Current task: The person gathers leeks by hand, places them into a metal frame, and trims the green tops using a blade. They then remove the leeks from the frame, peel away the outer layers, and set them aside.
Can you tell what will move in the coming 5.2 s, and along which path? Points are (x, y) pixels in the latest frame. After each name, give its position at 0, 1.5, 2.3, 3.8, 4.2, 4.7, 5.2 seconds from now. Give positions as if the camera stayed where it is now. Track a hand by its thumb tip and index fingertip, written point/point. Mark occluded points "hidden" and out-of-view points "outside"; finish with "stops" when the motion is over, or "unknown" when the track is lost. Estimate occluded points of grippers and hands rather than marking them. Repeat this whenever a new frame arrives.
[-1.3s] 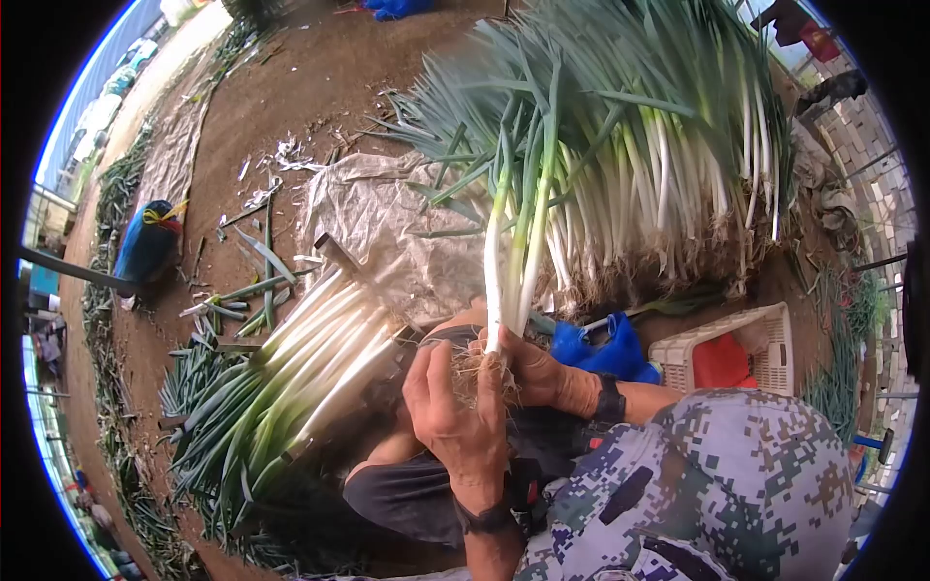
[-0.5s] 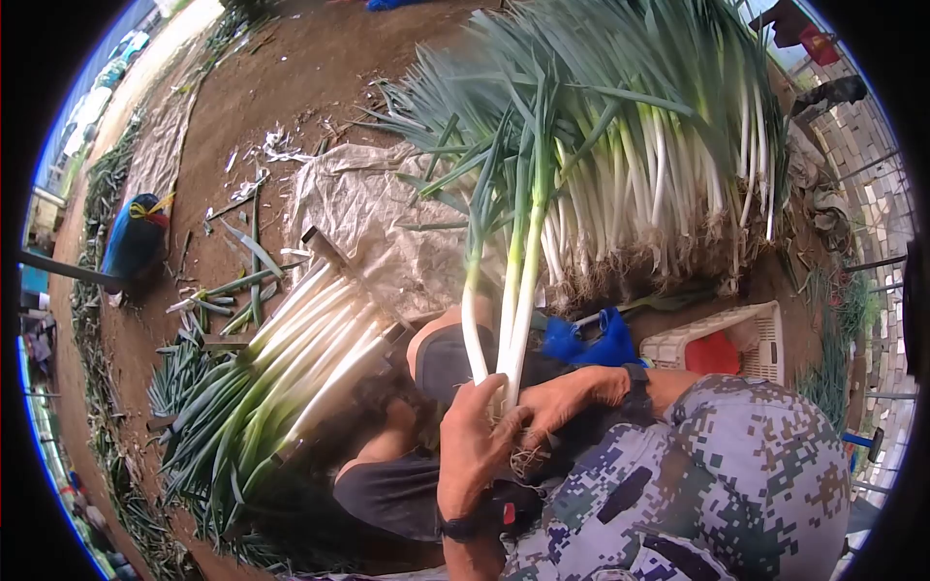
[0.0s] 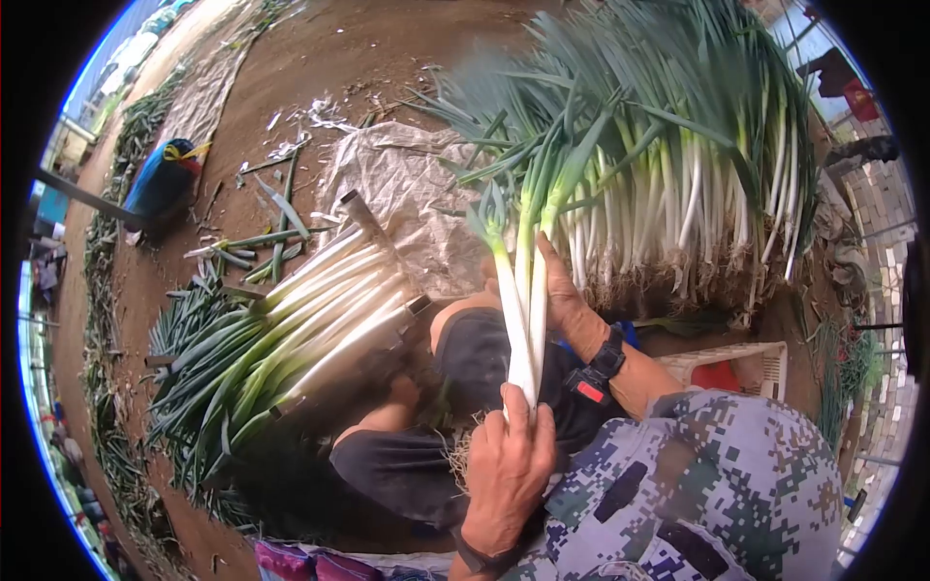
bunch of leeks: (529, 232) (190, 381) (254, 331) (268, 324) (280, 277) hidden hidden
left hand: (533, 433)/(539, 409) (205, 424)/(183, 406) (229, 354)/(213, 340) (233, 368)/(219, 354) (223, 365)/(206, 346) (379, 304)/(373, 308) (436, 278)/(434, 271)
right hand: (543, 232)/(500, 254) (264, 341)/(261, 324) (293, 297)/(301, 284) (308, 298)/(316, 282) (371, 176)/(373, 163) (584, 271)/(594, 264) (566, 114)/(549, 121)

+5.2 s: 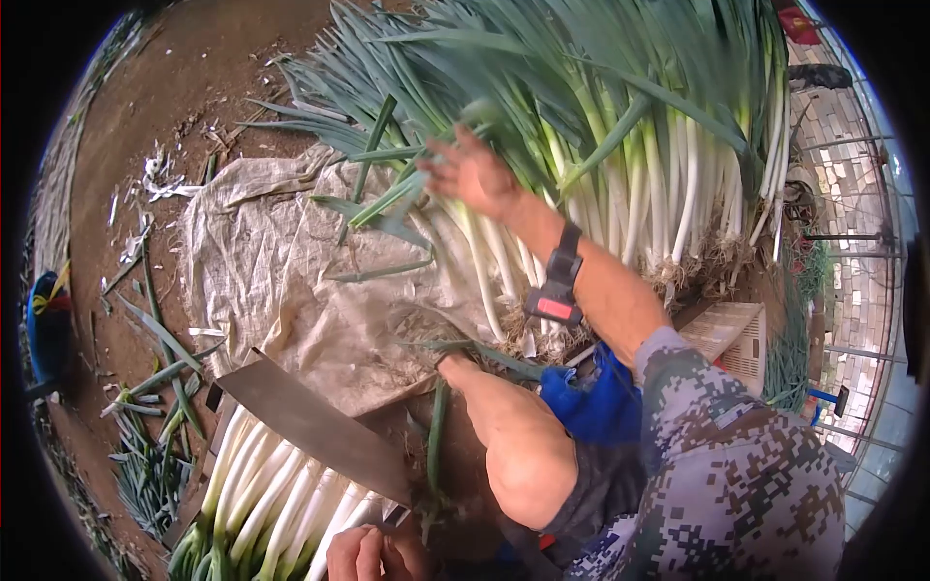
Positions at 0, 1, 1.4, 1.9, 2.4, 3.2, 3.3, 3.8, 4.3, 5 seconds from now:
bunch of leeks: (538, 189) (536, 202) (535, 204) (555, 253) (566, 487) (553, 509) (553, 491) (545, 491) (531, 498) outside
left hand: (383, 533)/(378, 530) (371, 530)/(361, 528) (386, 552)/(371, 545) outside/(456, 577) outside/(586, 558) outside outside outside/(609, 580) (605, 580)/(599, 579) outside
right hand: (459, 129)/(431, 135) (514, 254)/(551, 231) (524, 257)/(552, 231) (573, 315)/(561, 321) (595, 549)/(565, 545) (560, 536)/(544, 542) (551, 517)/(534, 518) (542, 498)/(523, 515) (548, 506)/(519, 515) outside

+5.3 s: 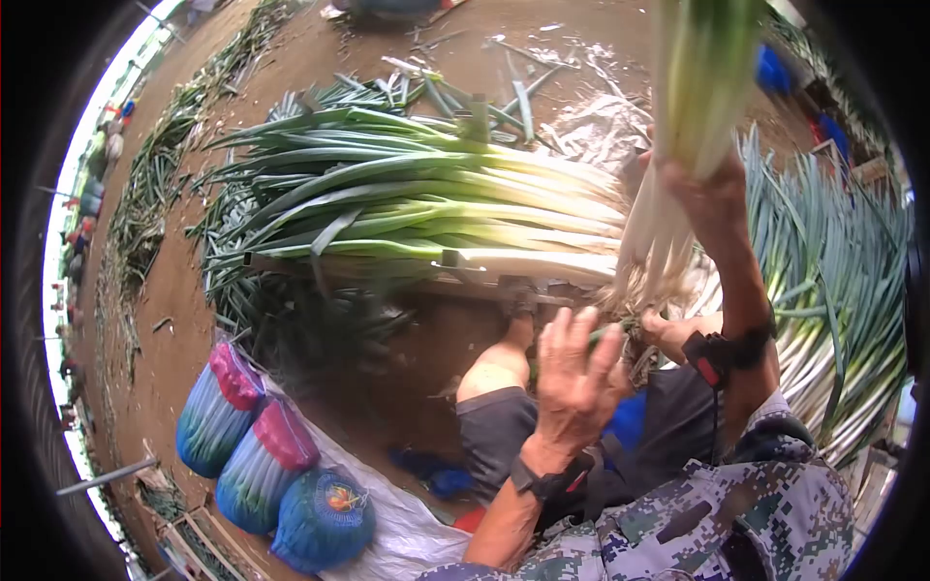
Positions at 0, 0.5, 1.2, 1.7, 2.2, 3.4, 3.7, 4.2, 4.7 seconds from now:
bunch of leeks: (695, 131) (447, 204) (493, 214) (472, 214) (461, 213) (439, 216) stops
single long leek: hidden hidden hidden hidden hidden hidden (461, 179) (443, 172) (460, 98)
left hand: (607, 360)/(611, 323) (392, 251)/(353, 233) (413, 202)/(418, 172) (388, 230)/(398, 206) (391, 220)/(397, 202) (408, 130)/(395, 114) (394, 239)/(388, 217) (411, 185)/(407, 150) (401, 63)/(410, 34)
right hand: (660, 155)/(674, 103) (557, 253)/(541, 211) (540, 262)/(556, 223) (568, 245)/(585, 217) (536, 233)/(538, 210) (563, 153)/(567, 138) (539, 208)/(541, 190) (556, 174)/(558, 156) (656, 106)/(658, 70)

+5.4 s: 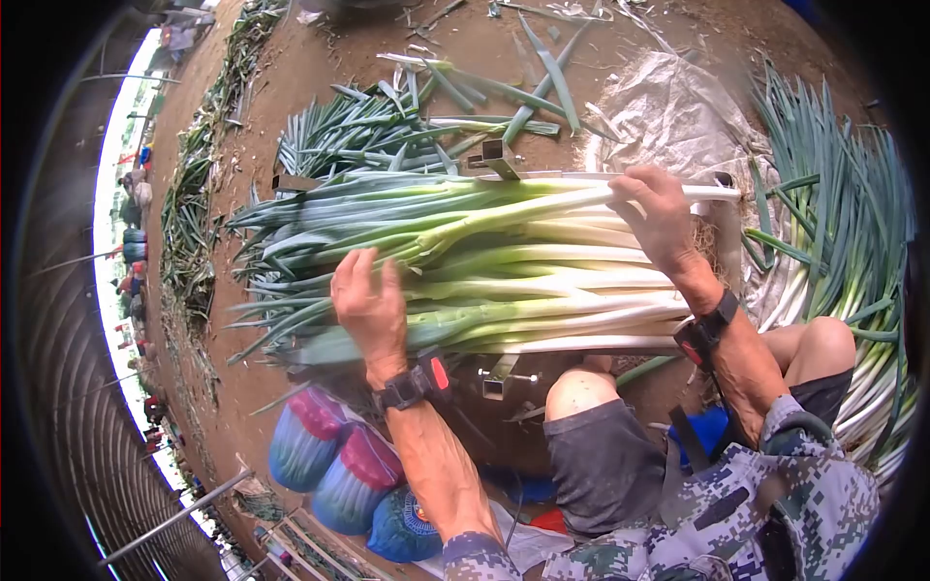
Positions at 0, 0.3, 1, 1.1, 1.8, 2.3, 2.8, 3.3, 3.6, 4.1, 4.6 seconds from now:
bunch of leeks: (465, 308) (465, 308) (465, 308) (465, 308) (515, 296) (547, 285) (551, 288) (565, 274) (559, 270) (662, 271) hidden
single long leek: (458, 228) (470, 196) (491, 191) (510, 191) (510, 191) (510, 191) (510, 191) (510, 191) (510, 191) hidden hidden
left hand: (397, 264)/(378, 247) (404, 232)/(398, 208) (411, 212)/(411, 192) (414, 215)/(404, 190) (445, 316)/(425, 284) (449, 323)/(435, 300) (439, 327)/(428, 308) (450, 287)/(444, 264) (455, 281)/(447, 257) (429, 290)/(414, 266) (748, 339)/(734, 334)
right hand: (615, 201)/(615, 181) (614, 188)/(616, 169) (598, 197)/(596, 175) (599, 197)/(600, 168) (579, 308)/(585, 274) (580, 277)/(583, 274) (580, 278)/(592, 277) (633, 236)/(639, 233) (621, 247)/(630, 229) (739, 234)/(736, 206) (768, 328)/(769, 330)

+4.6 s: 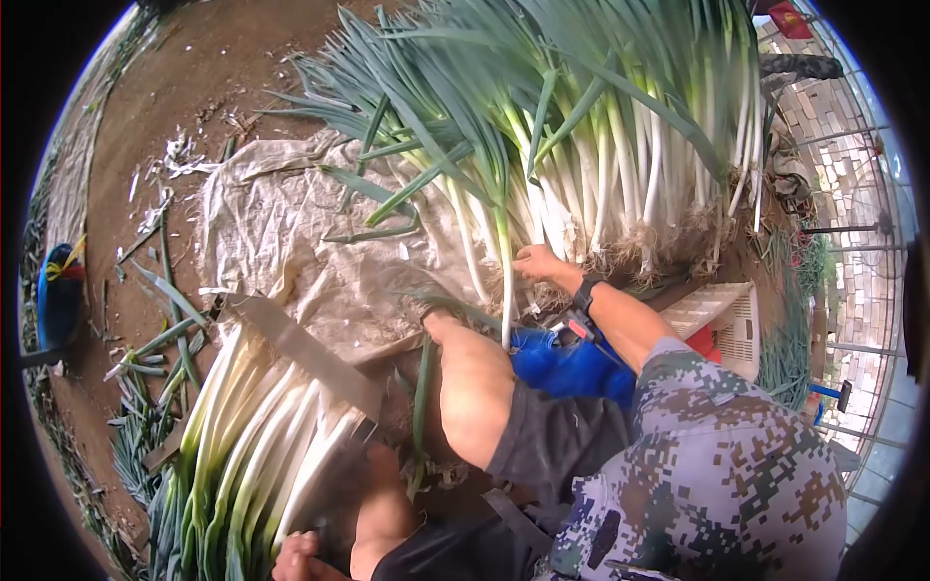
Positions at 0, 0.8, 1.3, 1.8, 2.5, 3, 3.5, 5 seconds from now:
bunch of leeks: (494, 211) (482, 172) (478, 168) (475, 170) (459, 187) (476, 342) outside (236, 536)
left hand: (306, 549)/(302, 545) (339, 439)/(339, 423) (330, 443)/(324, 430) (330, 452)/(319, 438) (369, 472)/(340, 457) (547, 525)/(515, 490) outside (283, 577)/outside
right hand: (510, 263)/(517, 258) (483, 198)/(497, 181) (473, 213)/(499, 179) (471, 213)/(494, 188) (455, 224)/(451, 237) (494, 345)/(448, 364) outside/(234, 536) (282, 500)/(259, 497)

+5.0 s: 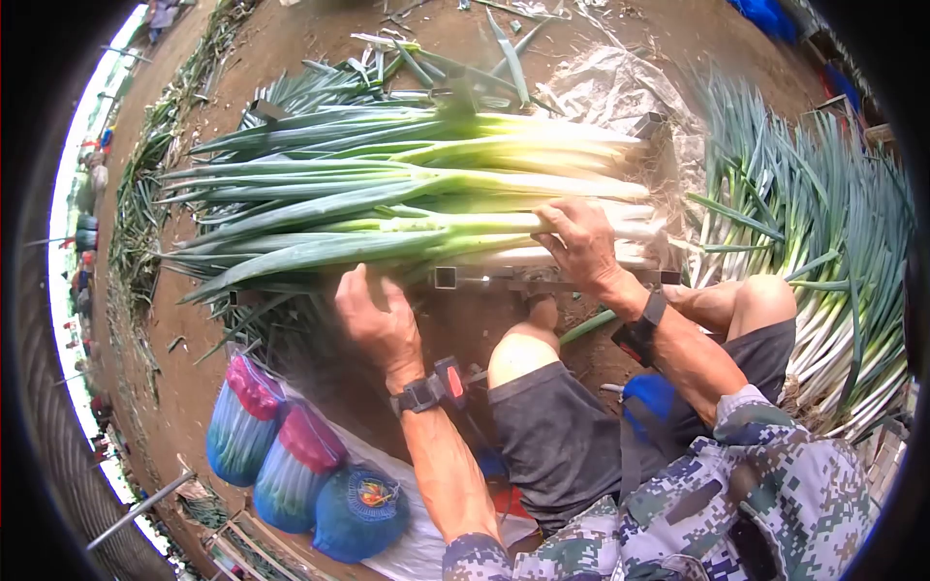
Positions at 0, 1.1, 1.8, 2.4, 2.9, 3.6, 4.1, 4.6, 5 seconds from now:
bunch of leeks: (436, 203) (446, 231) (478, 231) (444, 240) (449, 227) stops
single long leek: hidden hidden (491, 168) (491, 168) (462, 128) (441, 230) (437, 263) (457, 256) (454, 246)
left hand: (395, 284)/(369, 261) (420, 285)/(408, 240) (402, 262)/(408, 223) (416, 286)/(405, 247) (416, 266)/(403, 250) (401, 259)/(390, 225) (407, 285)/(412, 251) (419, 275)/(409, 246) (389, 283)/(378, 246)
right hand: (540, 236)/(538, 209) (536, 266)/(536, 247) (549, 231)/(558, 231) (554, 197)/(561, 175) (593, 147)/(601, 138) (546, 237)/(556, 230) (545, 261)/(556, 241) (550, 263)/(555, 240) (584, 252)/(583, 210)

